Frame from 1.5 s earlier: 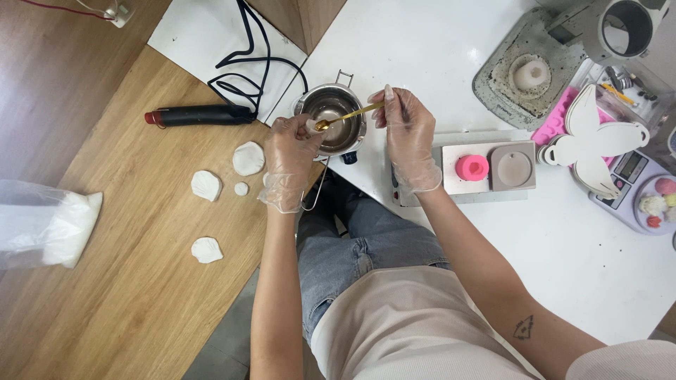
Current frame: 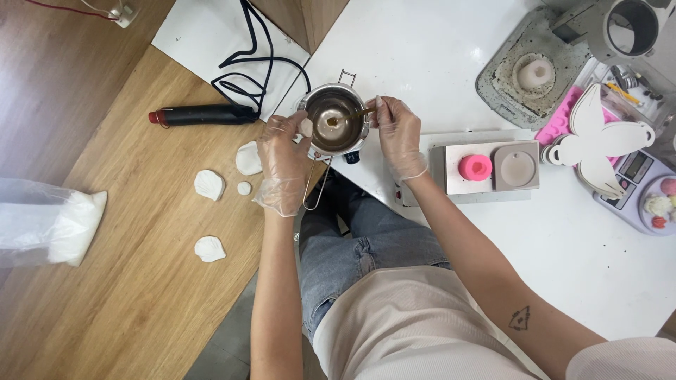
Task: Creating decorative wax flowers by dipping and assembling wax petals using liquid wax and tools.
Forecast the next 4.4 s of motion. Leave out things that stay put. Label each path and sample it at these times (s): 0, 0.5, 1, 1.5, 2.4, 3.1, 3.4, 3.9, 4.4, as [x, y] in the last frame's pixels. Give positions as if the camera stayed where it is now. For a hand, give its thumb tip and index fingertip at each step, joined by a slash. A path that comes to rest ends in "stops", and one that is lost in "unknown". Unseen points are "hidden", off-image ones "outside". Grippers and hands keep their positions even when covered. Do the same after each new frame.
small pale wax flower bud: [305, 127] [305, 127] [314, 126] [319, 126] [315, 123] [313, 126] [310, 127] [318, 130] [322, 128]
left hand: [308, 139]/[305, 112] [308, 140]/[302, 113] [319, 139]/[309, 114] [327, 137]/[313, 115] [315, 136]/[314, 109] [317, 139]/[309, 114] [314, 138]/[307, 116] [322, 137]/[313, 123] [329, 139]/[319, 120]
right hand: [377, 100]/[369, 105] [385, 97]/[372, 108] [393, 87]/[379, 100] [387, 86]/[374, 95] [389, 94]/[381, 97] [375, 99]/[367, 107] [376, 97]/[366, 108] [397, 81]/[382, 94] [388, 80]/[376, 93]

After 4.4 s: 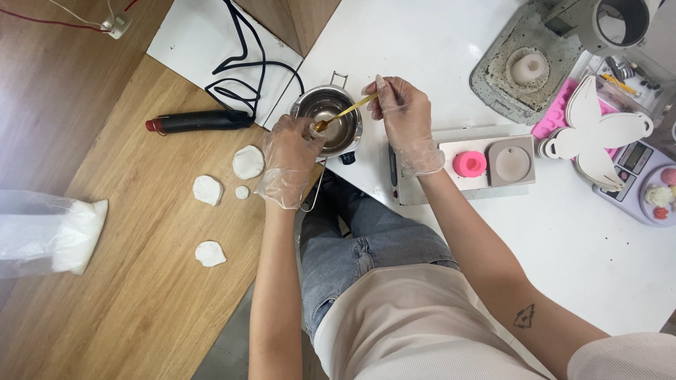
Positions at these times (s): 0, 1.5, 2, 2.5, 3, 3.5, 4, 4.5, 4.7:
gold metal spoon: [348, 111] [355, 107] [350, 117] [348, 121] stops
left hand: [323, 140]/[312, 122] [311, 140]/[305, 121] [307, 137]/[301, 120] [311, 139]/[304, 118] [314, 144]/[305, 121] [312, 145]/[309, 126] [317, 142]/[312, 128] [313, 144]/[310, 129] [318, 139]/[307, 132]
right hand: [378, 79]/[367, 93] [370, 98]/[364, 100] [371, 101]/[365, 106] [373, 93]/[390, 74] [335, 127]/[338, 113] [315, 147]/[330, 124] [315, 147]/[324, 101] [312, 143]/[327, 104] [318, 135]/[333, 100]

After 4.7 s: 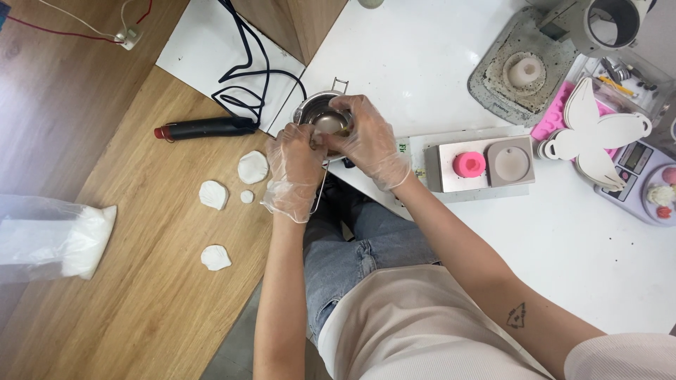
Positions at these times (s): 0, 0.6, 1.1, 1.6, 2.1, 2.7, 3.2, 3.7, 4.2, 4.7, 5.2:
gold metal spoon: [348, 126] [338, 131] [339, 125] [353, 112] [360, 116] [359, 118] [358, 110] [355, 108] [360, 109] [363, 109] [352, 128]
left hand: [322, 141]/[312, 134] [312, 149]/[301, 131] [315, 149]/[308, 126] [316, 149]/[309, 123] [307, 148]/[304, 124] [312, 148]/[305, 125] [330, 144]/[318, 123] [331, 142]/[318, 124] [332, 141]/[319, 126] [326, 144]/[315, 125] [320, 147]/[311, 125]
right hand: [322, 136]/[336, 103] [357, 124]/[378, 117] [354, 117]/[353, 112] [366, 108]/[360, 98] [376, 102]/[370, 105] [393, 94]/[379, 102] [396, 81]/[379, 91] [388, 83]/[373, 92] [387, 88]/[376, 92] [383, 101]/[374, 100] [377, 109]/[366, 115]

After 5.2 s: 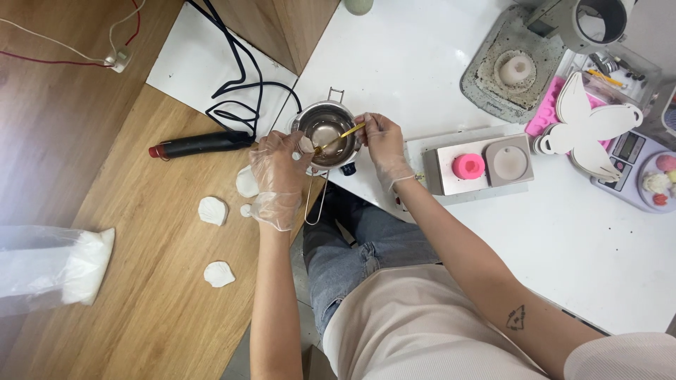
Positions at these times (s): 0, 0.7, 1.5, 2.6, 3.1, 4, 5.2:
gold metal spoon: [342, 135] [352, 120] [350, 122] [363, 115] [359, 114] [355, 120] [348, 120]
small pale wax flower bud: [306, 145] [311, 143] [314, 141] [314, 127] [310, 123] [309, 136] [310, 149]
left hand: [310, 156]/[301, 135] [318, 154]/[306, 134] [321, 152]/[306, 132] [323, 142]/[313, 115] [317, 143]/[310, 107] [310, 147]/[305, 123] [318, 160]/[304, 142]
right hand: [366, 115]/[355, 122] [389, 92]/[374, 102] [380, 98]/[367, 104] [393, 106]/[381, 105] [388, 109]/[377, 106] [370, 118]/[362, 112] [385, 89]/[369, 100]

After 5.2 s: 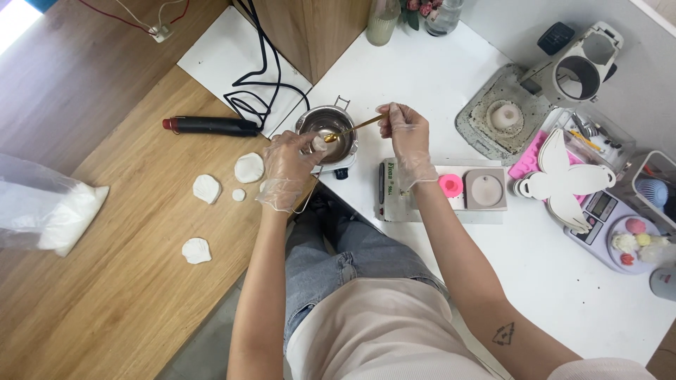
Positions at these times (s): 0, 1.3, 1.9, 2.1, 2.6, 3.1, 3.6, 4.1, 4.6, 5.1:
gold metal spoon: [357, 127] [352, 130] [359, 127] [361, 133] [345, 153] [356, 137] [353, 132] [357, 137] [362, 138] [344, 153]
right hand: [393, 104]/[378, 112] [383, 109]/[369, 115] [380, 117]/[370, 117] [371, 128]/[365, 127] [370, 137]/[359, 143] [389, 121]/[375, 126] [385, 119]/[371, 121] [384, 121]/[373, 125] [378, 132]/[370, 133] [372, 137]/[361, 142]

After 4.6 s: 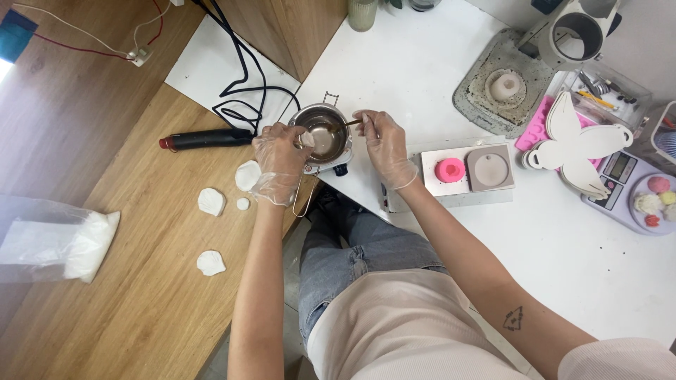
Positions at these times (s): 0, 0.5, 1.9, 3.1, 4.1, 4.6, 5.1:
gold metal spoon: [349, 123] [335, 141] [341, 128] [345, 130] [341, 122] [347, 124] [336, 135]
right hand: [363, 116]/[356, 118] [361, 122]/[351, 128] [370, 110]/[358, 114] [375, 111]/[363, 118] [370, 103]/[360, 107] [360, 116]/[355, 117] [364, 118]/[353, 124]

